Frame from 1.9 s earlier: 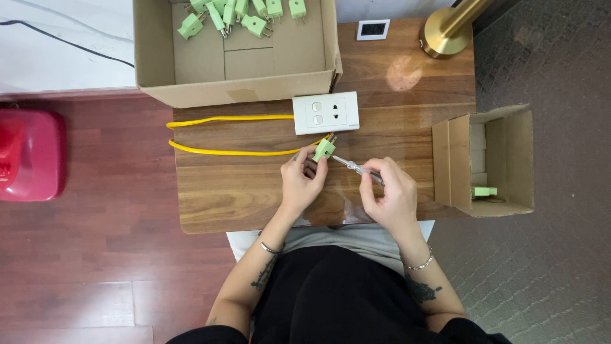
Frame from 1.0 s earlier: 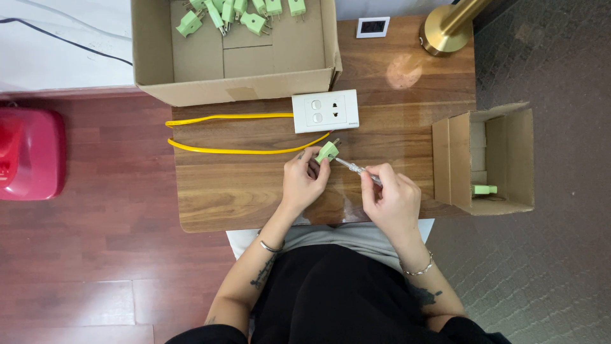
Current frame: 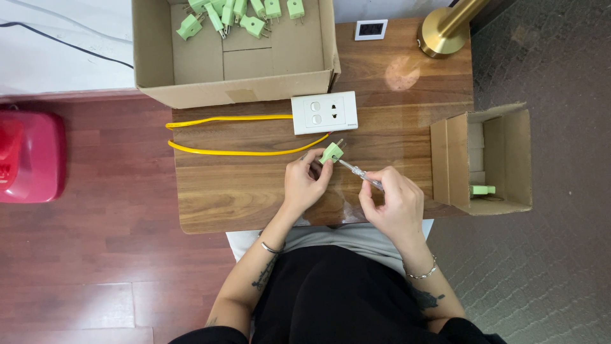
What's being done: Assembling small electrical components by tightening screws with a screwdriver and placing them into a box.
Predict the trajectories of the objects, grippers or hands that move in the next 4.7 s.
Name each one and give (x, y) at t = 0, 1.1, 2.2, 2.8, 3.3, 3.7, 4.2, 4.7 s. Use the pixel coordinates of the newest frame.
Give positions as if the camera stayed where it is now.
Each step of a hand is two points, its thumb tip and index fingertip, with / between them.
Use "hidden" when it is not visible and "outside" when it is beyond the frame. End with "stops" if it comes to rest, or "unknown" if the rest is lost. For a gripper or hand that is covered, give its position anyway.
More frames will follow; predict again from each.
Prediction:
light green electrical plug: (332, 153) (329, 153) (329, 152) (328, 152) (329, 150) (328, 152) (331, 155) (369, 168)
clear-handled screwdriver: (361, 173) (359, 171) (356, 169) (357, 168) (372, 164) (391, 131) (380, 129) (374, 126)
left hand: (328, 163)/(329, 154) (326, 162)/(327, 154) (325, 161)/(327, 154) (324, 161)/(325, 153) (325, 160)/(325, 151) (325, 161)/(324, 153) (326, 164)/(327, 154) (380, 181)/(374, 162)
right hand: (367, 181)/(369, 180) (357, 177)/(365, 173) (358, 172)/(368, 176) (358, 171)/(371, 177) (380, 164)/(381, 167) (390, 142)/(400, 145) (377, 142)/(388, 140) (387, 134)/(394, 126)

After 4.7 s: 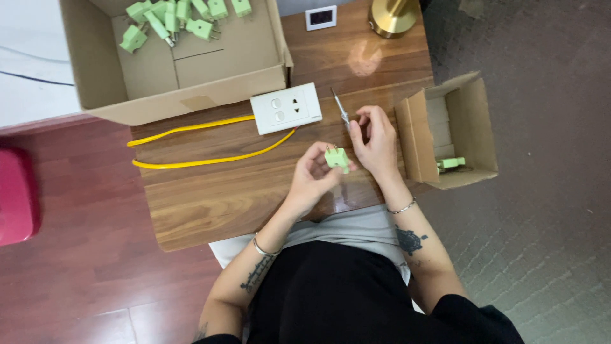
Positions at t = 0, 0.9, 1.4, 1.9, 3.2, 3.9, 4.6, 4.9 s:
light green electrical plug: (242, 6) (242, 6) (242, 6) (242, 6) hidden hidden (268, 142) (284, 158)
left hand: (349, 170)/(341, 152) (445, 163)/(447, 165) (446, 165)/(445, 166) (442, 161)/(444, 164) outside (238, 7)/outside (275, 155)/(268, 135) (287, 166)/(283, 156)
right hand: (353, 122)/(358, 114) (363, 123)/(365, 117) (373, 116)/(370, 113) (372, 116)/(369, 113) (360, 109)/(356, 110) (364, 114)/(360, 115) stops

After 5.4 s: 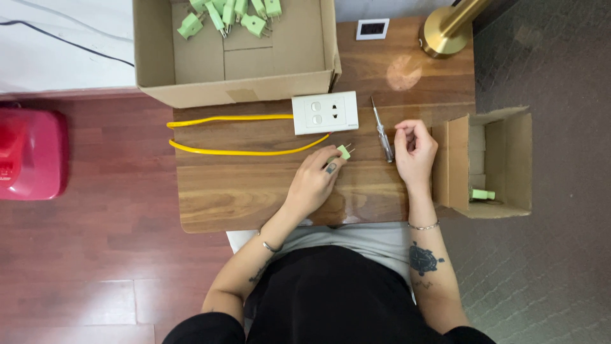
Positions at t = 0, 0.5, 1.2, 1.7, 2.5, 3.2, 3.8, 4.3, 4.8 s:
clear-handled screwdriver: (381, 129) (381, 129) (381, 128) (379, 132) (372, 146) (359, 149) (353, 149) (354, 160) (358, 145)
left hand: (337, 165)/(342, 163) (340, 166)/(336, 149) stops
right hand: (401, 130)/(397, 129) (399, 131)/(397, 129) (389, 133)/(390, 130) (380, 145)/(391, 144) (372, 144)/(374, 137) (350, 148)/(351, 139) (340, 146)/(344, 144) (352, 159)/(339, 134) (349, 148)/(356, 139)

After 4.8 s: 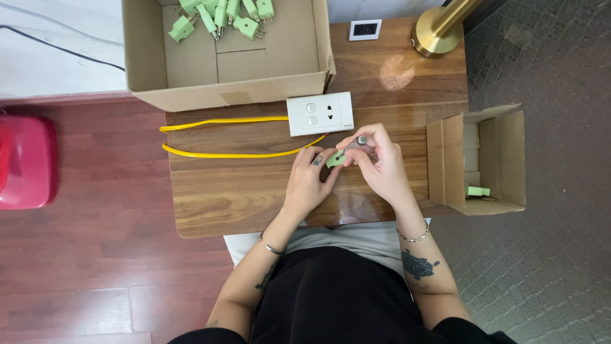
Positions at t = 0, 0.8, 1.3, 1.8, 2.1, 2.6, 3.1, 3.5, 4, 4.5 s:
clear-handled screwdriver: (354, 145) (351, 153) (345, 151) (346, 157) (345, 151) (346, 158) (348, 157) (345, 155) (349, 158) (345, 151)
right hand: (347, 149)/(353, 140) (337, 161)/(345, 149) (352, 150)/(334, 140) (335, 164)/(340, 154) (353, 149)/(334, 138) (336, 165)/(340, 155) (334, 170)/(340, 147) (339, 159)/(338, 152) (333, 170)/(342, 151) (351, 150)/(335, 142)

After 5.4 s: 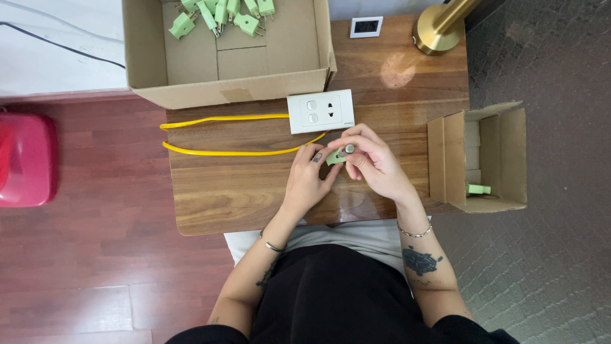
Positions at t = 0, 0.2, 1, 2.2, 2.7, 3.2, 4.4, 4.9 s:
clear-handled screwdriver: (345, 151) (344, 150) (346, 152) (348, 151) (390, 146) (383, 123) (377, 122) (377, 122)
right hand: (348, 151)/(332, 144) (348, 151)/(333, 136) (339, 156)/(336, 148) (340, 155)/(341, 144) (399, 146)/(405, 145) (382, 134)/(388, 134) (363, 149)/(358, 148) (364, 148)/(359, 147)

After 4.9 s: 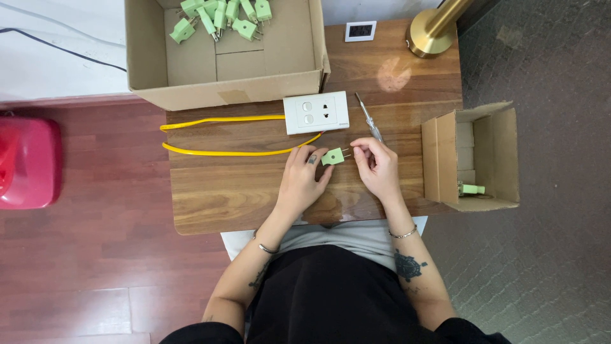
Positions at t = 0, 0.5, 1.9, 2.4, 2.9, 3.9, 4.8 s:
light green plug cover: hidden hidden (329, 164) (329, 165) (343, 143) (337, 148) (340, 142)
right hand: (358, 148)/(353, 147) (352, 151)/(349, 148) (335, 172)/(334, 157) (335, 174)/(335, 158) (347, 151)/(350, 136) (348, 152)/(340, 146) (349, 150)/(341, 145)

